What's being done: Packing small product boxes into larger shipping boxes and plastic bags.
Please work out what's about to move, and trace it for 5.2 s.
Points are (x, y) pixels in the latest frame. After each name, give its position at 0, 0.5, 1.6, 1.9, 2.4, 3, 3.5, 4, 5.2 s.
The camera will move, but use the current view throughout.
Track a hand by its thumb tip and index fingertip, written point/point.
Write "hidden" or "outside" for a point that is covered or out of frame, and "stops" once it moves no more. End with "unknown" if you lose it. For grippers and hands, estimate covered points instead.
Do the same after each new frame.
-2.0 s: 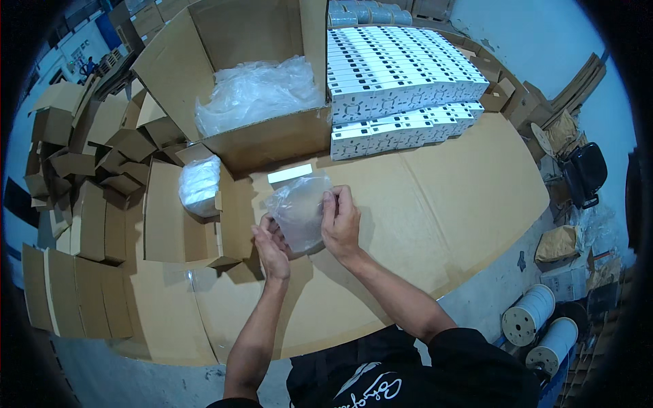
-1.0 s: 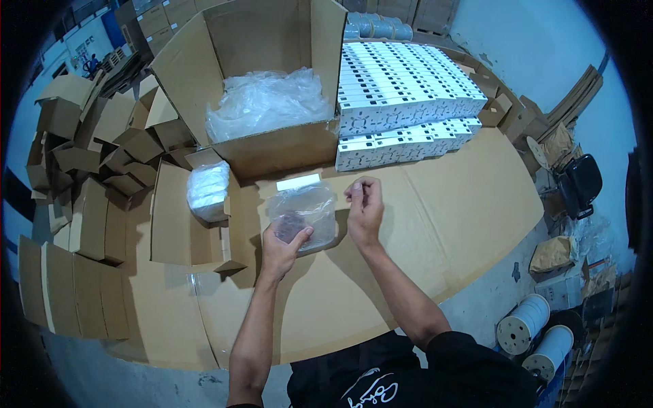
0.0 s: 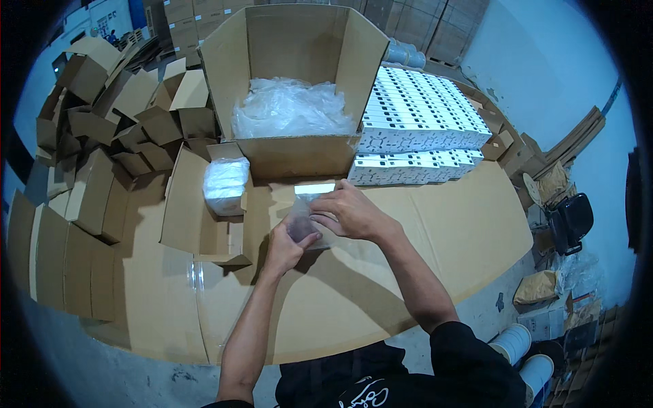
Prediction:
clear plastic bag: (309, 222) (319, 217) (307, 225) (304, 226) (306, 228) (310, 235) (297, 225) (300, 223) (303, 223)
small white box with red logo: (313, 191) (313, 191) (326, 168) (314, 180) (317, 193) (306, 214) (293, 208) (298, 228) (302, 225)
left hand: (320, 236)/(307, 219) (320, 240)/(306, 220) (308, 249)/(299, 229) (308, 248)/(300, 227) (308, 245)/(298, 222) (301, 226)/(299, 220) (286, 214)/(286, 212) (271, 209)/(282, 207) (281, 213)/(280, 217)
right hand: (317, 221)/(315, 213) (331, 195)/(321, 183) (339, 182)/(352, 173) (335, 186)/(344, 179) (337, 186)/(343, 183) (323, 198)/(327, 190) (306, 208)/(302, 208) (312, 202)/(303, 203) (314, 221)/(310, 205)

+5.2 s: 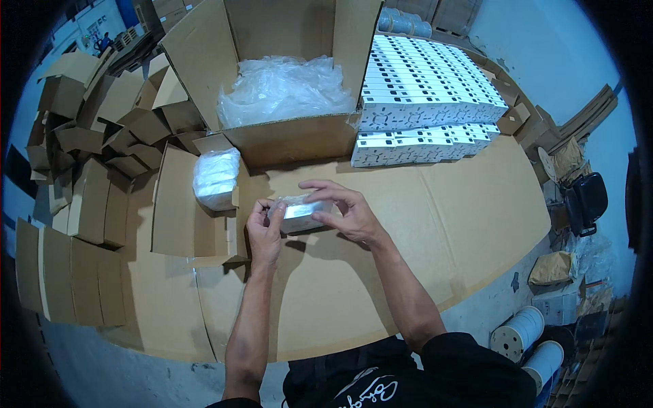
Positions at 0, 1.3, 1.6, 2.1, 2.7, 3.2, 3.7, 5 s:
clear plastic bag: (302, 214) (306, 220) (310, 215) (205, 188) (216, 196) (218, 204) stops
small white box with red logo: (302, 215) (306, 220) (310, 215) (206, 189) (216, 196) (217, 204) stops
left hand: (280, 204)/(279, 208) (309, 223)/(302, 210) (307, 241)/(290, 217) (292, 322)/(287, 312) (287, 320)/(285, 313) (286, 320)/(284, 314) (282, 320)/(279, 305) (322, 216)/(326, 200)
right hand: (314, 211)/(310, 194) (325, 221)/(317, 206) (333, 209)/(326, 198) (238, 189)/(234, 173) (239, 194)/(236, 179) (237, 203)/(228, 194) (249, 208)/(237, 182) (473, 155)/(479, 137)

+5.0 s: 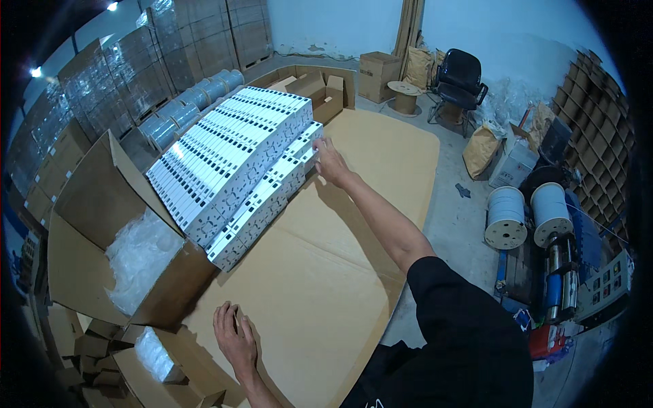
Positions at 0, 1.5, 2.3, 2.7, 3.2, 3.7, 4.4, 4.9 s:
small white box with red logo: (315, 142) (203, 308) stops
clear plastic bag: hidden hidden hidden hidden hidden (127, 254) (103, 239) (243, 331)
left hand: (243, 321)/(235, 309) (207, 318)/(202, 312) (214, 323)/(199, 317) (202, 328)/(184, 324) (126, 244)/(123, 244) (139, 240)/(129, 241) (106, 257)/(86, 255) (226, 338)/(215, 331)
right hand: (320, 163)/(311, 146) (232, 306)/(218, 299) (236, 303)/(225, 286) (249, 298)/(228, 282) (244, 296)/(230, 292) (243, 297)/(230, 294) (246, 287)/(232, 286) (248, 301)/(244, 295)

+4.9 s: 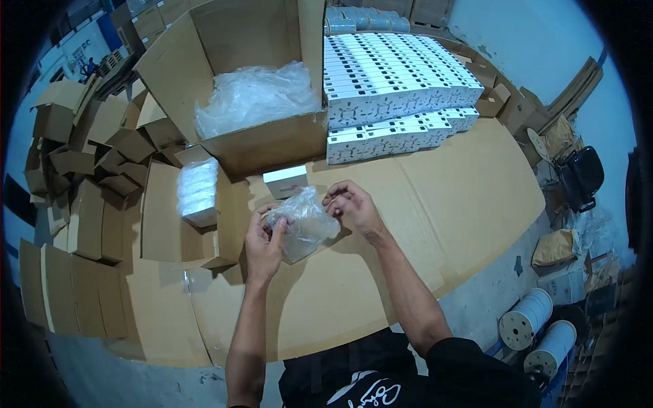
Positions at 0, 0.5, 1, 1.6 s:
clear plastic bag: (303, 223) (294, 232) (303, 233) (304, 243)
left hand: (283, 218)/(277, 205) (260, 213)/(268, 223) (272, 216)/(276, 224) (274, 217)/(276, 221)
right hand: (331, 200)/(329, 193) (313, 215)/(314, 209) (316, 202)/(316, 205) (309, 218)/(317, 211)

